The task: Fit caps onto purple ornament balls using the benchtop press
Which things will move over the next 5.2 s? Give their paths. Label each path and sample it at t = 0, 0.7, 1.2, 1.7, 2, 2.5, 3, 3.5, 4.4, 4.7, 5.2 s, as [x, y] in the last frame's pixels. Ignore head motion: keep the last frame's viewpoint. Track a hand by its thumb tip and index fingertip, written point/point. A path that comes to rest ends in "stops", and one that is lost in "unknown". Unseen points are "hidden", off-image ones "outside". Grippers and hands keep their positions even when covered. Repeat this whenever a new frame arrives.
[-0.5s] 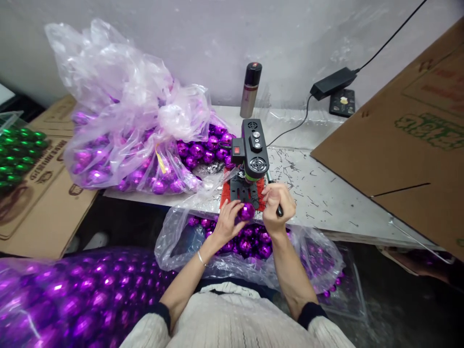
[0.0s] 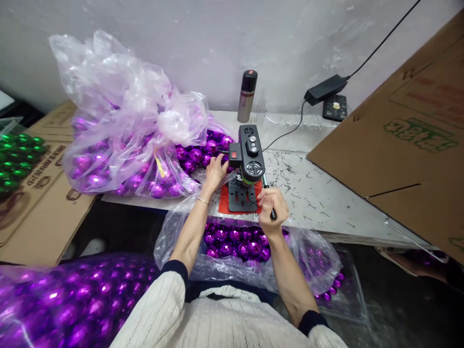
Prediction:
shiny purple ornament ball: [224, 160] [215, 169] [222, 180] [233, 187] [241, 189] [242, 189] [243, 188] [233, 186] [246, 192] [241, 189] [241, 189]
left hand: [226, 163]/[224, 157] [215, 163]/[215, 160] [217, 172]/[222, 174] [241, 190]/[231, 179] [249, 197]/[239, 182] [250, 196]/[240, 182] [250, 196]/[238, 181] [237, 189]/[231, 180] [251, 200]/[243, 184] [247, 198]/[237, 181] [244, 197]/[237, 183]

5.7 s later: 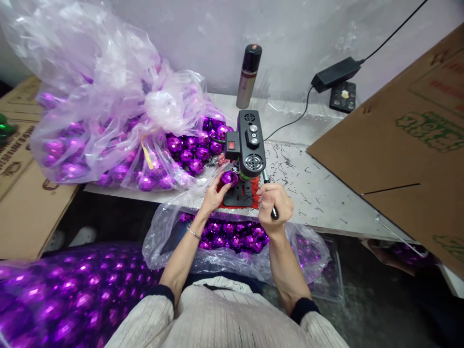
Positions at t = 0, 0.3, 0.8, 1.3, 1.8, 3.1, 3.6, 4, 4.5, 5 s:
shiny purple ornament ball: [229, 179] [232, 180] [240, 186] [240, 186] [240, 186] hidden hidden hidden hidden hidden
shiny purple ornament ball: hidden hidden hidden hidden hidden hidden [212, 168] [219, 172] [236, 180] [237, 184]
left hand: [230, 183]/[226, 169] [235, 187]/[231, 172] [244, 194]/[238, 176] [244, 194]/[238, 176] [244, 194]/[238, 177] [214, 175]/[216, 162] [218, 169]/[210, 162] [216, 171]/[214, 164] [240, 188]/[231, 174] [240, 192]/[233, 176]
right hand: [264, 193]/[257, 203] [264, 194]/[256, 203] [265, 194]/[256, 203] [259, 202]/[252, 205] [259, 204]/[251, 205] [264, 194]/[256, 204] [264, 194]/[256, 205] [266, 191]/[258, 202] stops

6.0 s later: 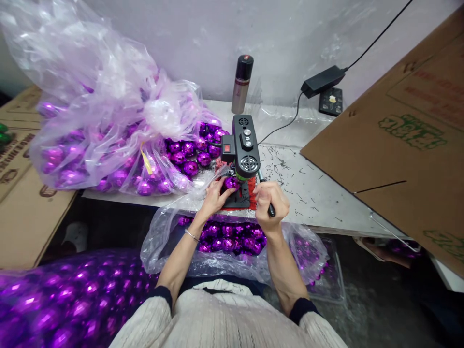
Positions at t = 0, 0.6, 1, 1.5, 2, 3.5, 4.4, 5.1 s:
black-handled press lever: [268, 201] [268, 201] [262, 206] [261, 206] [270, 199] [266, 203] [265, 204] [261, 206]
left hand: [235, 189]/[230, 178] [242, 195]/[235, 178] [241, 196]/[235, 178] [241, 196]/[235, 178] [241, 197]/[235, 180] [239, 192]/[230, 178] [242, 195]/[235, 179] [242, 195]/[234, 180]
right hand: [262, 191]/[254, 200] [261, 192]/[254, 200] [258, 200]/[251, 205] [257, 204]/[249, 206] [264, 190]/[255, 201] [260, 195]/[252, 203] [259, 196]/[252, 203] [256, 203]/[249, 205]

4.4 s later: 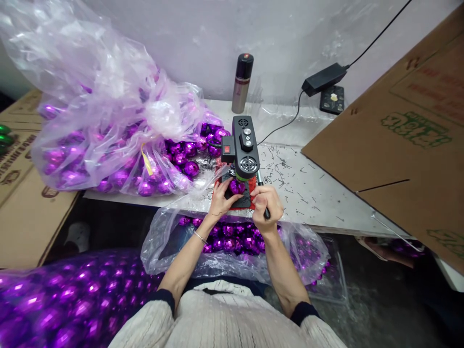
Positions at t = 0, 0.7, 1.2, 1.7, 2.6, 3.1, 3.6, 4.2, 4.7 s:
shiny purple ornament ball: [237, 187] [237, 187] [236, 185] [229, 235] hidden hidden hidden hidden hidden
shiny purple ornament ball: hidden hidden hidden hidden hidden hidden hidden [203, 166] [214, 179]
left hand: [242, 195]/[234, 178] [242, 195]/[234, 179] [242, 194]/[234, 179] [234, 245]/[236, 224] [231, 224]/[231, 219] [241, 242]/[245, 236] [231, 205]/[233, 204] [208, 174]/[208, 161] [211, 177]/[214, 174]

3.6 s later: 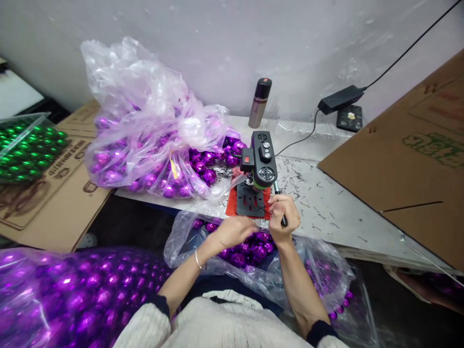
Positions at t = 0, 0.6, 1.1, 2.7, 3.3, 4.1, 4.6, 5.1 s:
shiny purple ornament ball: hidden [220, 174] [231, 186] [232, 262] [230, 260] [237, 194] [251, 195] [251, 196]
black-handled press lever: [281, 212] [282, 211] [282, 211] [288, 202] [288, 202] [288, 202] [288, 202] [287, 206]
open clear plastic bag of purple balls: [254, 254] [254, 254] [254, 254] [228, 242] [225, 239] [234, 250] [231, 251] [238, 250]
left hand: [246, 212]/[247, 212] [224, 181]/[224, 169] [229, 183]/[230, 181] [233, 269]/[235, 256] [232, 264]/[232, 253] [239, 194]/[235, 189] [255, 203]/[246, 188] [256, 204]/[248, 187]
right hand: [276, 204]/[269, 212] [276, 204]/[269, 213] [275, 204]/[268, 212] [299, 271]/[305, 264] [269, 254]/[264, 239] [313, 227]/[300, 233] [299, 233]/[290, 240] [269, 207]/[275, 195]

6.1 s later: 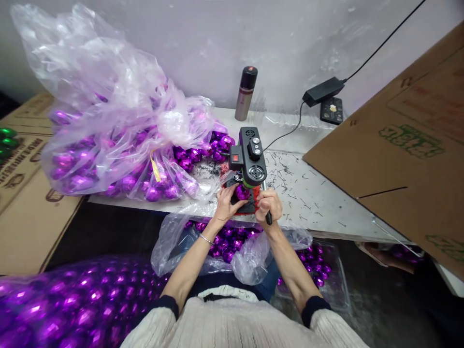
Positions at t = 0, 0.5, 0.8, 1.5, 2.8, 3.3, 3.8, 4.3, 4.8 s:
shiny purple ornament ball: [243, 193] [238, 224] hidden hidden hidden hidden hidden hidden hidden
shiny purple ornament ball: hidden hidden hidden [210, 153] [221, 188] [233, 191] [242, 196] stops
black-handled press lever: [267, 208] [281, 204] [279, 207] [277, 209] [276, 210] [276, 210] [277, 210] [278, 210] [270, 212]
left hand: [247, 201]/[239, 185] [241, 236]/[236, 213] [234, 258]/[233, 234] [218, 155]/[212, 146] [223, 188]/[216, 179] [238, 195]/[229, 184] [245, 205]/[238, 188] [248, 199]/[241, 184] [248, 201]/[240, 185]
right hand: [261, 204]/[256, 208] [266, 189]/[264, 201] [265, 200]/[263, 197] [267, 200]/[260, 204] [266, 201]/[260, 205] [266, 201]/[259, 206] [266, 202]/[258, 205] [268, 205]/[260, 209] [266, 211]/[259, 213]

